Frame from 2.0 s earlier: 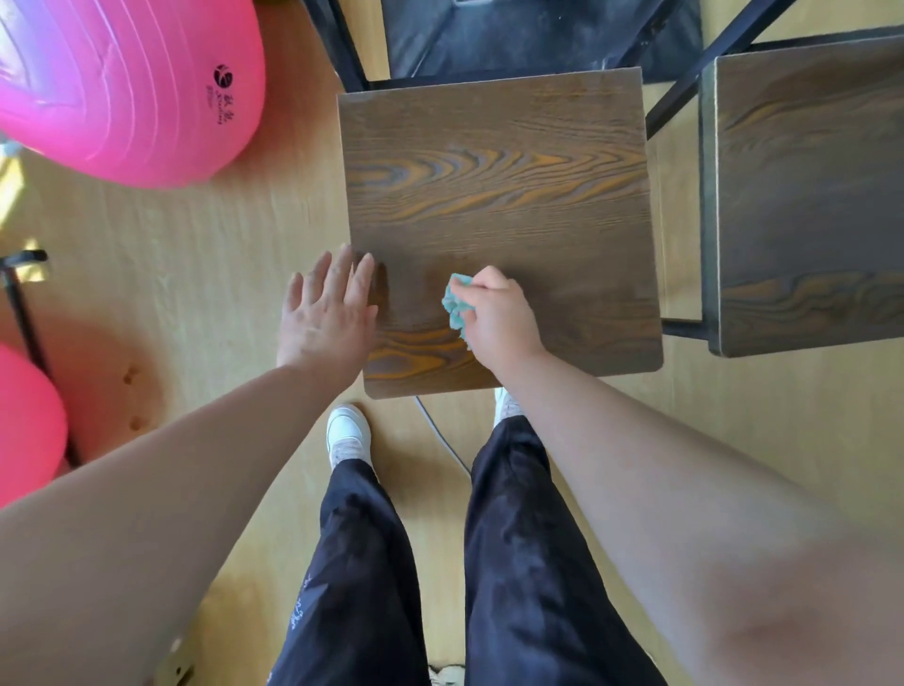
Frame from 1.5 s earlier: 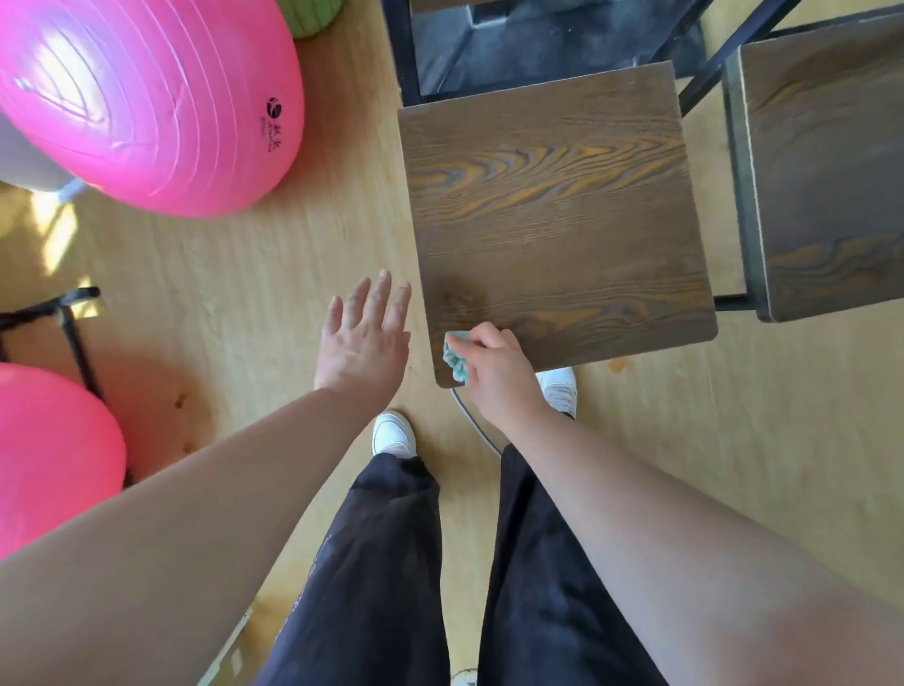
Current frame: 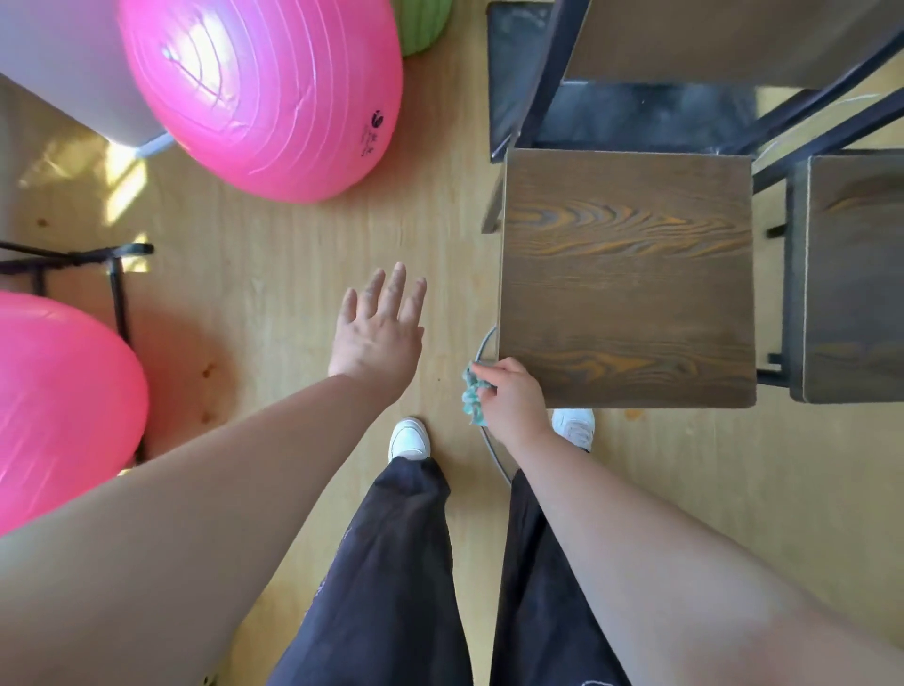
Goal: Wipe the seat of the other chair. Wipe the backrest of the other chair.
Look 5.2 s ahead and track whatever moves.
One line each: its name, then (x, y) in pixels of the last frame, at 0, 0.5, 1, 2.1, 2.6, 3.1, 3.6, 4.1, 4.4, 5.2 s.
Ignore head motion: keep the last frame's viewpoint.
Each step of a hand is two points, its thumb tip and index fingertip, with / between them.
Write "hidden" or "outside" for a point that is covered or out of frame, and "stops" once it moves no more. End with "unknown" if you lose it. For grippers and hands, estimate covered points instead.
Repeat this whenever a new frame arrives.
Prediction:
crumpled teal cleaning cloth: (475, 395) outside outside (537, 124) outside (613, 18) (629, 95) outside outside (757, 41)
left hand: (413, 323)/(412, 271) (453, 79)/outside (496, 61)/outside (492, 123)/(473, 53) (565, 47)/outside (534, 126)/(521, 48) (554, 131)/(550, 58) (580, 111)/(578, 32) (574, 131)/(574, 56) (641, 121)/(656, 36)
right hand: (490, 387)/(475, 364) outside outside (543, 152)/(532, 108) outside (624, 38)/(608, 5) (632, 137)/(624, 83) outside (712, 36)/outside (752, 101)/(742, 50)

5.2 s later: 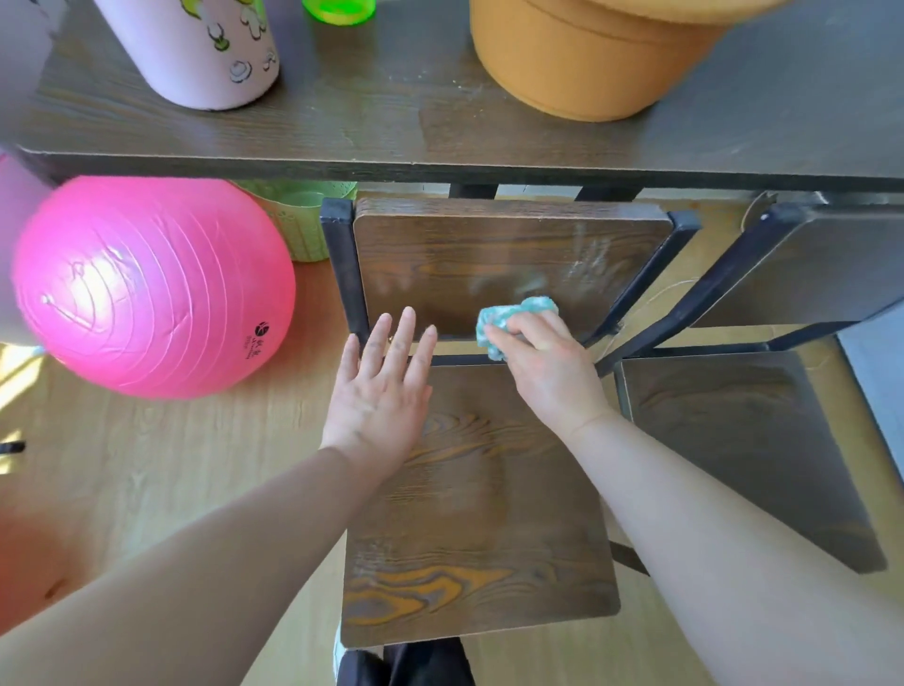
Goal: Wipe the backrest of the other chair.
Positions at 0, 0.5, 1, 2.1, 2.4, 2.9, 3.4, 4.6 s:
crumpled teal cleaning cloth: (508, 320) (530, 252) (506, 338) (562, 301) (548, 333) (627, 274) (628, 258) (637, 324)
left hand: (425, 381)/(423, 323) (426, 380)/(420, 327) (443, 401)/(430, 346) (486, 383)/(479, 330) (487, 386)/(481, 333) (511, 374)/(507, 319) (526, 379)/(521, 325) (528, 396)/(526, 339)
right hand: (518, 359)/(498, 327) (536, 277)/(531, 239) (516, 363)/(498, 338) (572, 333)/(552, 299) (562, 364)/(538, 336) (628, 309)/(621, 274) (631, 283)/(630, 253) (639, 364)/(636, 328)

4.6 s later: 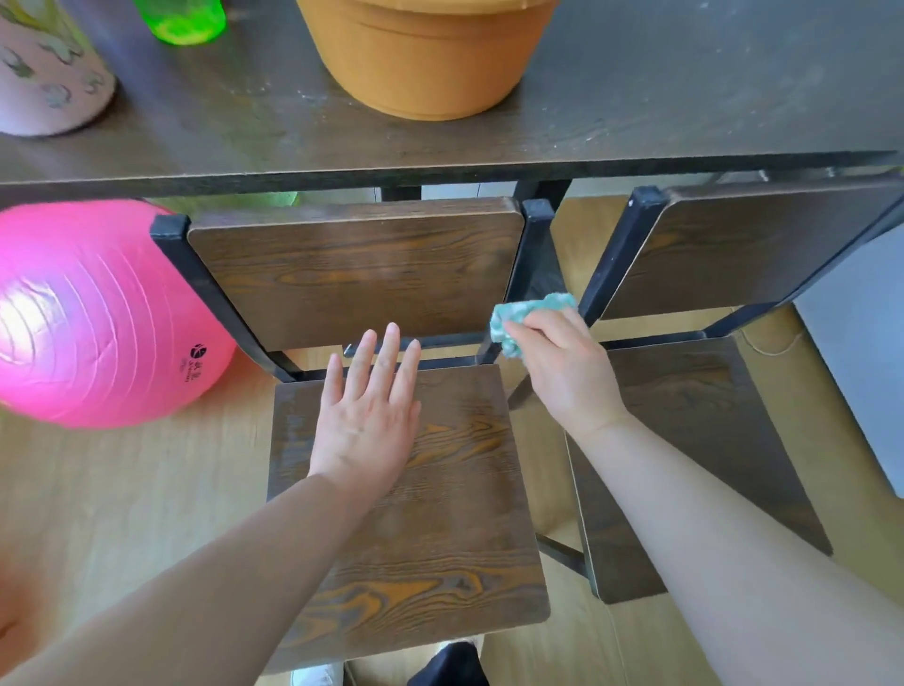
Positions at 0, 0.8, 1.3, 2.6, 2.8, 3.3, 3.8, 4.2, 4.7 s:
crumpled teal cleaning cloth: (521, 318) (525, 255) (504, 346) (452, 494) (461, 471) (550, 196) (515, 195) (378, 208) (169, 224)
left hand: (410, 398)/(404, 340) (432, 393)/(425, 340) (427, 399)/(418, 353) (369, 465)/(363, 412) (357, 463)/(349, 407) (385, 340)/(375, 268) (366, 354)/(355, 285) (295, 358)/(280, 292) (182, 368)/(157, 301)
right hand: (528, 358)/(519, 322) (527, 263)/(534, 248) (507, 351)/(513, 351) (460, 496)/(460, 481) (468, 475)/(466, 461) (554, 204)/(559, 180) (527, 179)/(532, 163) (380, 191)/(388, 173) (156, 201)/(177, 183)

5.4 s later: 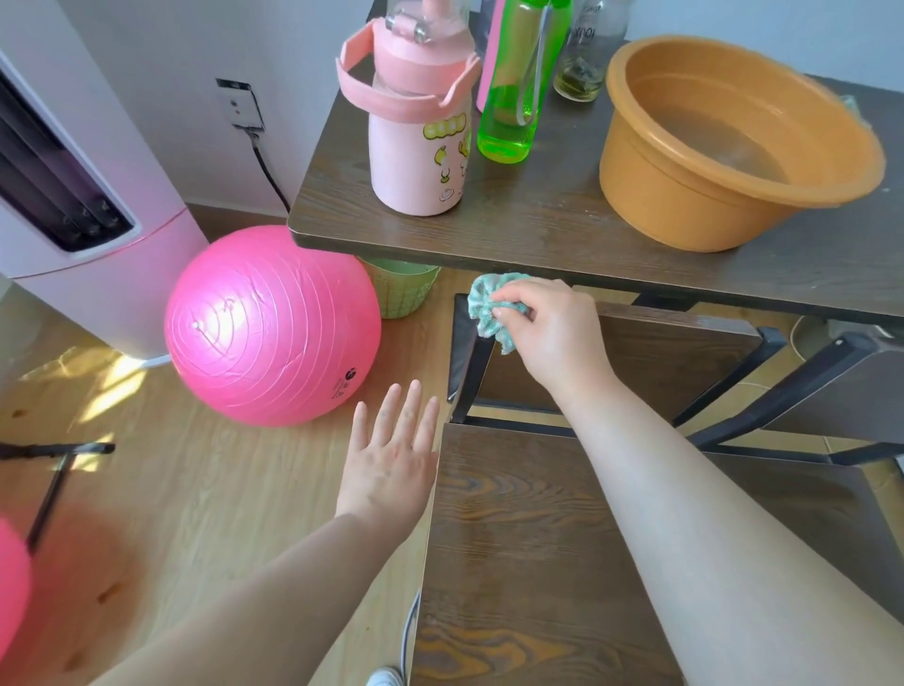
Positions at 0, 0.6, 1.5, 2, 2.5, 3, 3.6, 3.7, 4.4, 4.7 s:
crumpled teal cleaning cloth: (494, 306) (523, 402) (598, 510) (606, 513) (606, 517) (603, 512) (591, 458) (586, 455) (583, 432) (581, 432)
left hand: (429, 447)/(424, 390) (460, 483)/(455, 434) (515, 525)/(506, 478) (536, 523)/(526, 477) (536, 525)/(527, 480) (532, 526)/(524, 481) (519, 513)/(509, 470) (518, 511)/(508, 469) stops
right hand: (501, 308)/(497, 294) (526, 412)/(520, 405) (610, 499)/(596, 493) (609, 514)/(602, 491) (612, 506)/(602, 492) (597, 530)/(609, 495) (601, 461)/(593, 441) (586, 464)/(587, 441) (593, 429)/(579, 421) (586, 430)/(572, 425)

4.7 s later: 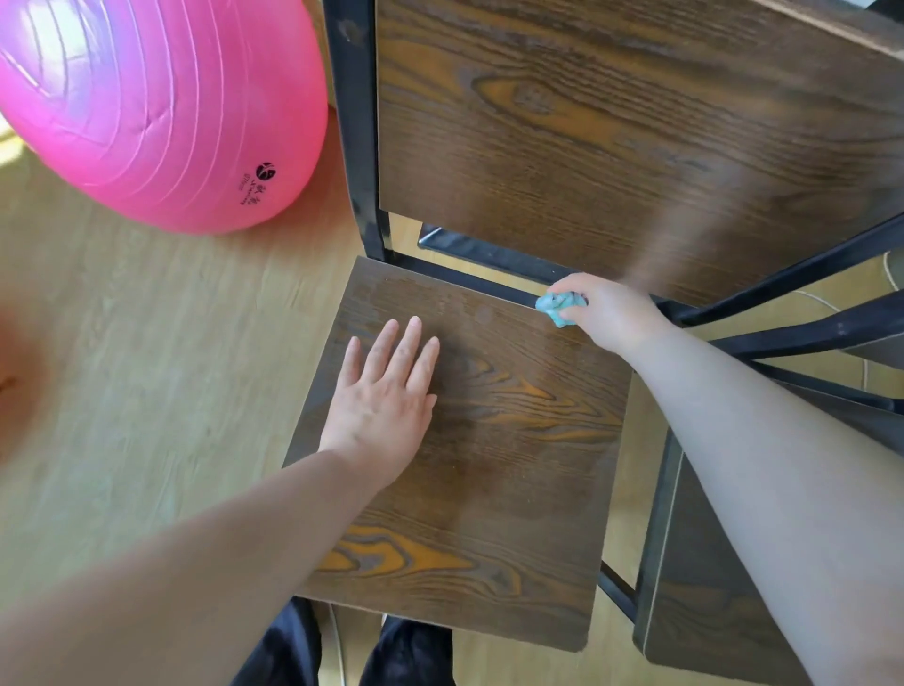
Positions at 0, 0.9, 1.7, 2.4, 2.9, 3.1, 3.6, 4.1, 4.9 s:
crumpled teal cleaning cloth: (559, 306) (541, 301) (403, 260) (325, 333) (394, 415) (574, 383) (403, 350) (309, 497) (599, 424)
left hand: (429, 386)/(427, 330) (415, 346)/(413, 294) (353, 333)/(344, 278) (272, 391)/(263, 329) (281, 430)/(279, 363) (325, 409)/(325, 347) (289, 424)/(285, 363) (265, 483)/(263, 416) (395, 466)/(391, 404)
right hand: (567, 304)/(551, 294) (550, 296)/(538, 280) (413, 253)/(399, 243) (337, 348)/(320, 331) (403, 433)/(396, 404) (586, 387)/(591, 357) (395, 343)/(410, 347) (314, 511)/(313, 494) (589, 427)/(604, 410)

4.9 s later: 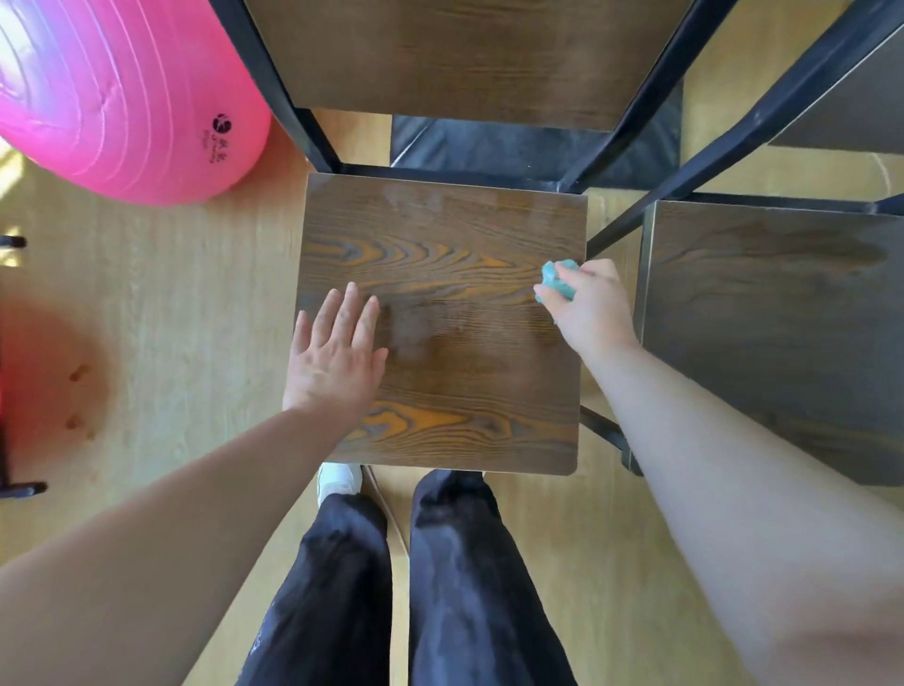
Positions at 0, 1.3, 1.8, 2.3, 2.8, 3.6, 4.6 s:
crumpled teal cleaning cloth: (558, 280) (554, 459) (561, 456) (467, 449) (281, 450) hidden hidden
left hand: (377, 345)/(363, 295) (322, 443)/(324, 390) (373, 441)/(379, 389) (294, 455)/(289, 402) (185, 471)/(160, 419) unknown
right hand: (547, 283)/(564, 268) (557, 466)/(559, 448) (565, 459)/(563, 446) (467, 453)/(468, 434) (279, 456)/(281, 447) unknown

